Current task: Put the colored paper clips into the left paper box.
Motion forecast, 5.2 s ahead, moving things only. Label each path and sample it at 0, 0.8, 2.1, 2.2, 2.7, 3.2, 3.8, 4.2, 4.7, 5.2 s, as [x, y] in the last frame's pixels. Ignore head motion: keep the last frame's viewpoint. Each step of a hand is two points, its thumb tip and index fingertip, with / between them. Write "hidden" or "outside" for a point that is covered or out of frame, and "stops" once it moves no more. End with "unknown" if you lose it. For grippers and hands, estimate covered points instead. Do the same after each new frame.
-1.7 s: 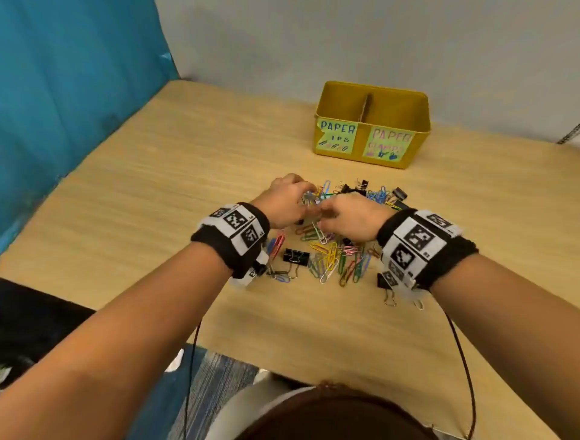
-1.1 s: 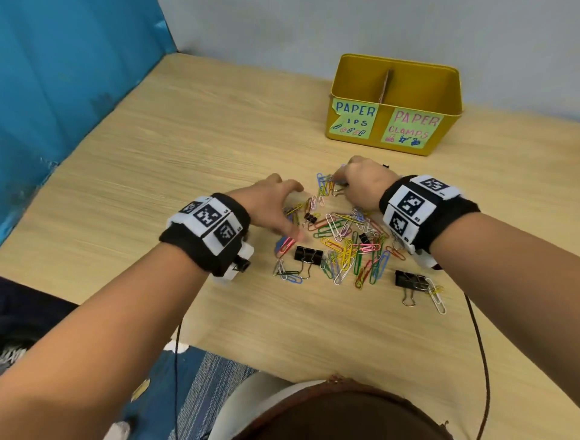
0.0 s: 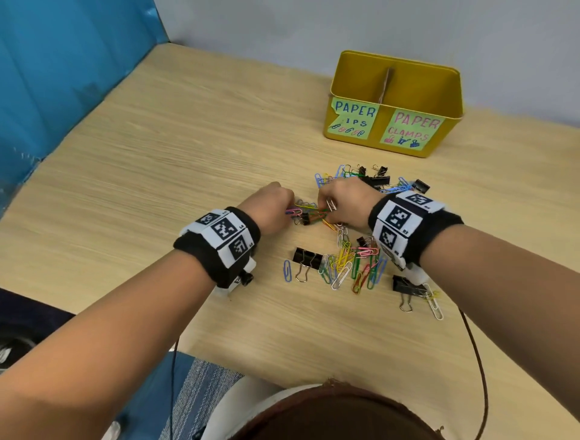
bunch of multicolored paper clips: [308, 210] [358, 53] hidden hidden hidden hidden hidden hidden hidden hidden
bunch of mostly yellow paper clips: hidden hidden hidden [330, 217] [338, 223] [338, 213] [370, 52] hidden hidden hidden
left hand: [288, 212]/[291, 204] [358, 72]/[350, 70] [314, 195]/[316, 175] [312, 198]/[308, 173] [333, 240]/[337, 199] [329, 212]/[335, 206] [361, 59]/[359, 59] [347, 93]/[350, 90] [349, 218]/[348, 191] [304, 139]/[300, 109]
right hand: [327, 216]/[320, 205] [362, 63]/[369, 52] [333, 175]/[320, 178] [335, 182]/[318, 190] [339, 244]/[344, 199] [343, 216]/[338, 210] [382, 49]/[387, 44] [380, 75]/[370, 74] [364, 169]/[362, 163] [350, 186]/[350, 174]

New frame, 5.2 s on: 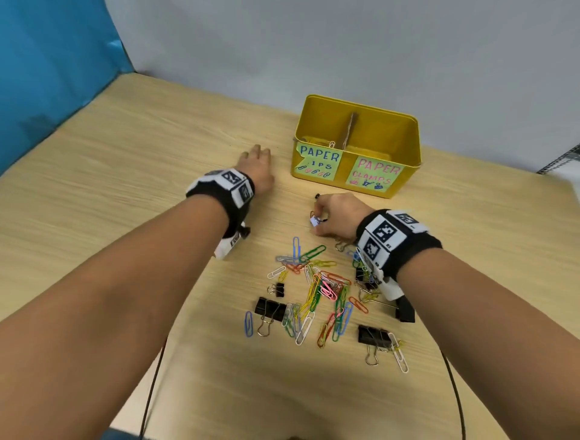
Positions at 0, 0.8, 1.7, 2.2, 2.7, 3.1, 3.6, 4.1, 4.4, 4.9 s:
large black binder clip: [270, 309] [270, 309] [270, 309] [277, 313] [256, 233] [249, 208] stops
pale blue binder clip: [315, 220] [288, 188] stops
medium black binder clip: hidden hidden hidden hidden hidden [351, 234] [329, 223] [307, 212] [294, 205] [294, 205]
bunch of blue and green paper clips: hidden hidden hidden hidden hidden hidden [365, 254] [363, 259] [362, 268] [362, 268]
left hand: [271, 178]/[267, 148] [306, 238]/[316, 210] [282, 293]/[265, 282] [283, 321]/[281, 292] [250, 234]/[254, 230] [317, 242]/[333, 215] [334, 258]/[330, 217] [333, 238]/[334, 200] [330, 253]/[364, 227] [319, 243]/[342, 213]
right hand: [316, 229]/[317, 215] [343, 206]/[326, 203] [301, 257]/[296, 258] [277, 262]/[266, 253] [317, 248]/[288, 226] [364, 227]/[355, 228] [388, 224]/[368, 214] [374, 244]/[349, 235] [397, 230]/[377, 229] [378, 219]/[369, 216]

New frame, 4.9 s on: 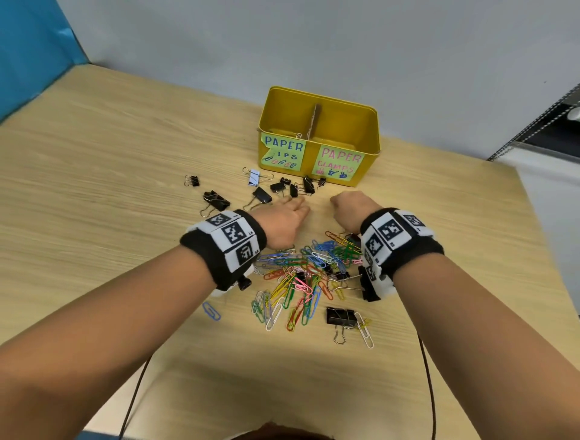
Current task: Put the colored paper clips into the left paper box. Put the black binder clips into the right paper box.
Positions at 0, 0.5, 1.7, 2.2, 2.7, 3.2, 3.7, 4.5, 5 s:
small black binder clip: hidden [353, 227] [371, 215] [369, 218] [375, 210] stops
bunch of blue and green paper clips: [317, 253] [326, 254] hidden [299, 265] [265, 271] [275, 259] [273, 253] [289, 84] hidden
left hand: [287, 232]/[309, 202] [286, 260]/[320, 242] [343, 241]/[361, 214] [296, 252]/[301, 238] [238, 281]/[257, 242] [258, 248]/[265, 243] [246, 243]/[254, 237] [288, 107]/[289, 101] [267, 210]/[273, 203]
right hand: [342, 206]/[335, 204] [356, 230]/[350, 223] [376, 211]/[375, 212] [372, 218]/[371, 209] [289, 256]/[278, 242] [286, 239]/[285, 242] [295, 253]/[289, 242] [299, 85]/[293, 78] [300, 189]/[291, 190]

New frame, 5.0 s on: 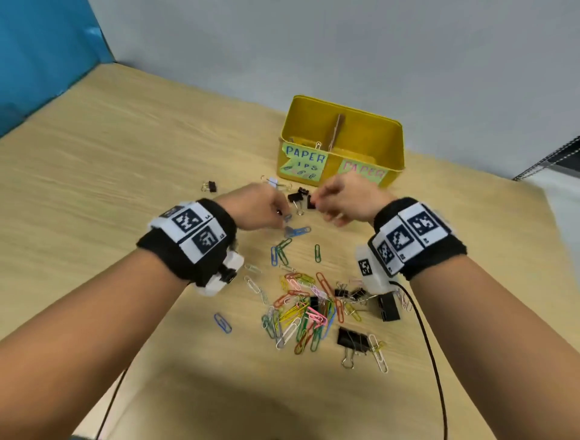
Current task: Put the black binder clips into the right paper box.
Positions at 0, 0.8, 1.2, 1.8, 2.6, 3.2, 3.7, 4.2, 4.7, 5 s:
large black binder clip: [353, 340] [353, 340] [353, 340] [353, 340] [353, 340] [353, 340] [353, 340] [353, 340] [358, 348] [361, 379]
extra-large black binder clip: [388, 306] [388, 306] [388, 306] [388, 306] [388, 317] [405, 251] [358, 226] stops
medium black binder clip: [402, 259] [402, 259] [402, 259] [402, 259] [402, 259] [402, 259] [390, 241] [384, 236] stops
tiny black binder clip: [314, 302] [314, 302] [322, 279] [333, 247] [339, 224] [339, 224] hidden hidden hidden hidden
tiny black binder clip: [341, 293] [347, 316] [374, 308] [374, 308] [374, 308] [374, 308] hidden hidden hidden hidden
left hand: [285, 223]/[291, 215] [307, 298]/[306, 267] [325, 299]/[334, 294] [331, 251]/[337, 228] [357, 284]/[382, 270] [349, 293]/[357, 285] [347, 269]/[362, 237] [339, 282]/[362, 274] [349, 347]/[361, 336] [363, 355]/[365, 347]
right hand: [320, 202]/[310, 203] [337, 282]/[332, 277] [355, 287]/[360, 266] [357, 289]/[354, 278] [383, 318]/[378, 296] [414, 248]/[417, 248] [418, 258]/[396, 248] [390, 293]/[378, 289] [384, 349]/[382, 337] [357, 294]/[351, 294]

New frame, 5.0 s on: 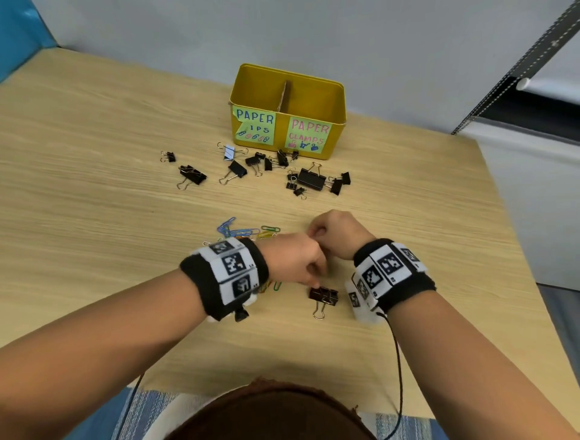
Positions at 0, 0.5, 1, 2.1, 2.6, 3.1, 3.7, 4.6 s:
large black binder clip: [324, 296] [324, 296] [343, 272] hidden [335, 244] stops
bunch of pink, green and yellow paper clips: hidden hidden [257, 260] [252, 248] [249, 161] [257, 81] hidden hidden
bunch of white paper clips: hidden hidden [271, 248] [279, 241] [286, 166] hidden hidden hidden
left hand: [320, 282]/[324, 278] [256, 251]/[264, 226] [197, 274]/[218, 242] [229, 238]/[248, 234] [234, 169]/[241, 160] [260, 92]/[258, 87] [237, 242]/[255, 230] [242, 251]/[248, 244]
right hand: [314, 236]/[310, 238] [279, 247]/[274, 241] [333, 249]/[324, 247] [275, 247]/[273, 238] [283, 166]/[285, 156] [256, 82]/[258, 79] [272, 231]/[250, 235] [270, 254]/[265, 241]

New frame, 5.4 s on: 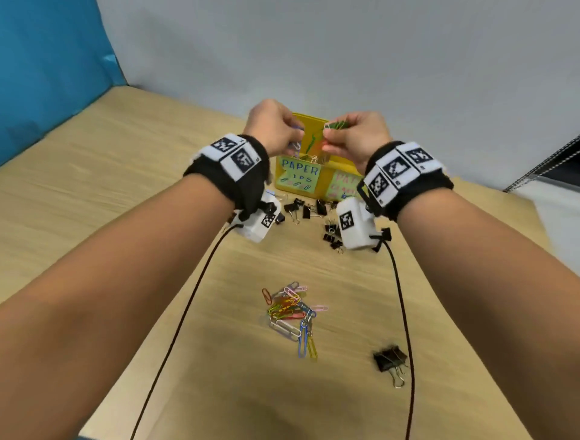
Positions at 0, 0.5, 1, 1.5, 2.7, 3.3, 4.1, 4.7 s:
small bunch of colored paper clips: hidden hidden hidden hidden [281, 313] [283, 321] [300, 337] [289, 332]
left hand: [302, 132]/[303, 129] [295, 204]/[302, 200] [273, 345]/[291, 296] [278, 305]/[280, 301] [299, 145]/[292, 147] [272, 298]/[284, 300] [300, 332]/[301, 306] [261, 322]/[279, 311]
right hand: [322, 134]/[325, 128] [322, 189]/[306, 183] [302, 354]/[307, 307] [301, 311]/[297, 301] [322, 134]/[313, 131] [308, 303]/[292, 304] [376, 282]/[373, 280] [313, 320]/[295, 308]

